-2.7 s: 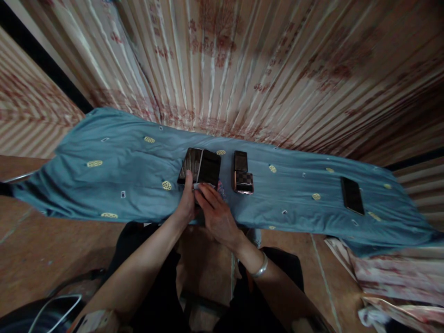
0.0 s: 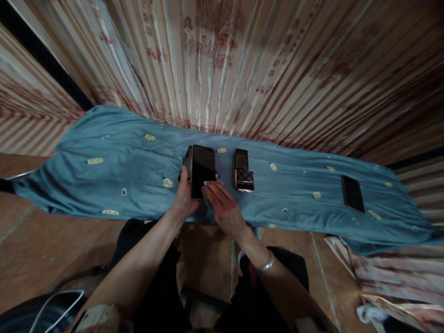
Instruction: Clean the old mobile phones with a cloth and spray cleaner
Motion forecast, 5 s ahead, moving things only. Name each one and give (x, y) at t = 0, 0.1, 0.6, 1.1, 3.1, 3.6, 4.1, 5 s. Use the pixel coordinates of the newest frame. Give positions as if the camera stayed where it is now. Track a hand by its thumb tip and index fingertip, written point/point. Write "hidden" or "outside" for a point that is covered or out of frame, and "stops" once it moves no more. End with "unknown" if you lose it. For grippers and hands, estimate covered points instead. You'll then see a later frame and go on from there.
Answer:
black smartphone with silver edge: (203, 172) (204, 172) (205, 172) (207, 173) hidden hidden hidden (212, 178)
small white cleaning cloth: (206, 186) (207, 186) (203, 190) (201, 192) (225, 168) (233, 170) (231, 167) (223, 173)
left hand: (184, 166)/(212, 167) (187, 166)/(214, 167) (186, 169)/(213, 170) (189, 170)/(214, 176) unknown
right hand: (212, 201)/(201, 189) (213, 200)/(203, 187) (211, 206)/(198, 192) (206, 213)/(192, 196) (230, 174)/(222, 158) (237, 173)/(229, 160) (229, 173)/(230, 160) (226, 181)/(218, 171)

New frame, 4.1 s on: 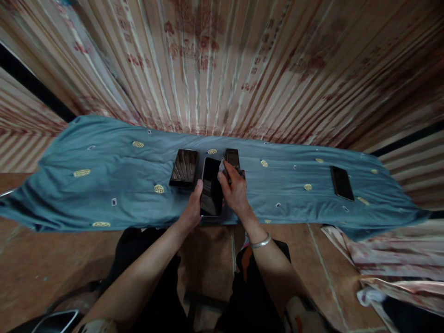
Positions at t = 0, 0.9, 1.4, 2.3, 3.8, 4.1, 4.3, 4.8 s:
black smartphone with silver edge: hidden (204, 180) (199, 175) (194, 173) (209, 182) (215, 192) (217, 190) (212, 190)
small white cleaning cloth: (221, 167) (214, 174) (210, 183) (204, 202) (202, 184) (218, 170) (224, 170) (218, 168)
right hand: (220, 174)/(220, 160) (217, 182)/(209, 173) (214, 192)/(205, 183) (206, 203)/(198, 189) (211, 199)/(198, 186) (224, 185)/(214, 167) (229, 181)/(220, 162) (224, 180)/(214, 162)

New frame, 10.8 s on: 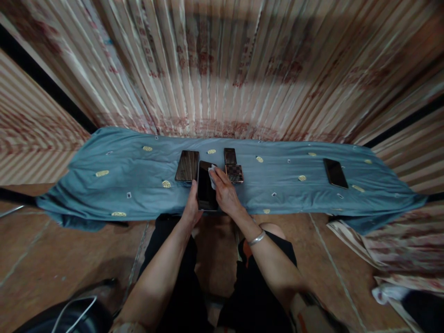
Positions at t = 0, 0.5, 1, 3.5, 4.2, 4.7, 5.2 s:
black smartphone with silver edge: (207, 186) (201, 184) (203, 185) (201, 183) (196, 182) (200, 184) (200, 185)
small white cleaning cloth: (212, 174) (206, 183) (206, 186) (196, 198) (194, 201) (198, 199) (200, 198)
left hand: (196, 178)/(209, 173) (189, 180)/(203, 174) (191, 181)/(206, 175) (186, 181)/(209, 180) (179, 181)/(204, 176) (186, 180)/(205, 178) (188, 181)/(205, 179)
right hand: (217, 184)/(208, 170) (214, 196)/(201, 182) (213, 197)/(201, 182) (203, 211)/(188, 198) (203, 212)/(188, 201) (207, 207)/(193, 195) (209, 205)/(195, 191)

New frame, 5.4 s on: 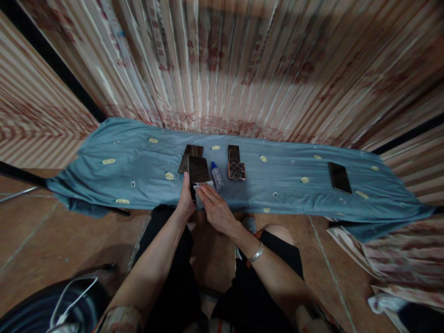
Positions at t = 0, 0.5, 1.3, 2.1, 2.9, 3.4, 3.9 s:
small white cleaning cloth: (198, 192) (204, 189) (202, 192) (201, 193) (197, 193) (198, 191) (208, 180)
right hand: (206, 202)/(193, 188) (212, 196)/(199, 182) (210, 199)/(197, 185) (208, 201)/(196, 187) (202, 200)/(194, 190) (203, 198)/(194, 187) (213, 186)/(204, 174)

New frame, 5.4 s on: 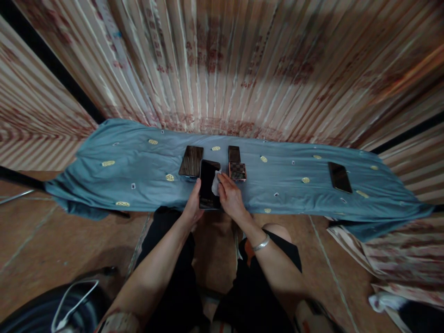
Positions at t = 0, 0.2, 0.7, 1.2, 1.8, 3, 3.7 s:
black smartphone with silver edge: (210, 184) (207, 182) (201, 180) (201, 180) (212, 178) (208, 179) (207, 175)
small white cleaning cloth: (216, 183) (214, 186) (210, 197) (206, 197) (206, 196) (202, 197) (200, 187)
left hand: (200, 178)/(213, 174) (199, 177)/(212, 174) (191, 174)/(206, 173) (188, 174)/(205, 173) (195, 173)/(220, 173) (193, 174)/(212, 183) (196, 179)/(208, 180)
right hand: (219, 184)/(215, 173) (217, 188)/(213, 175) (215, 201)/(207, 185) (213, 206)/(203, 193) (211, 206)/(201, 193) (205, 203)/(196, 190) (203, 194)/(195, 183)

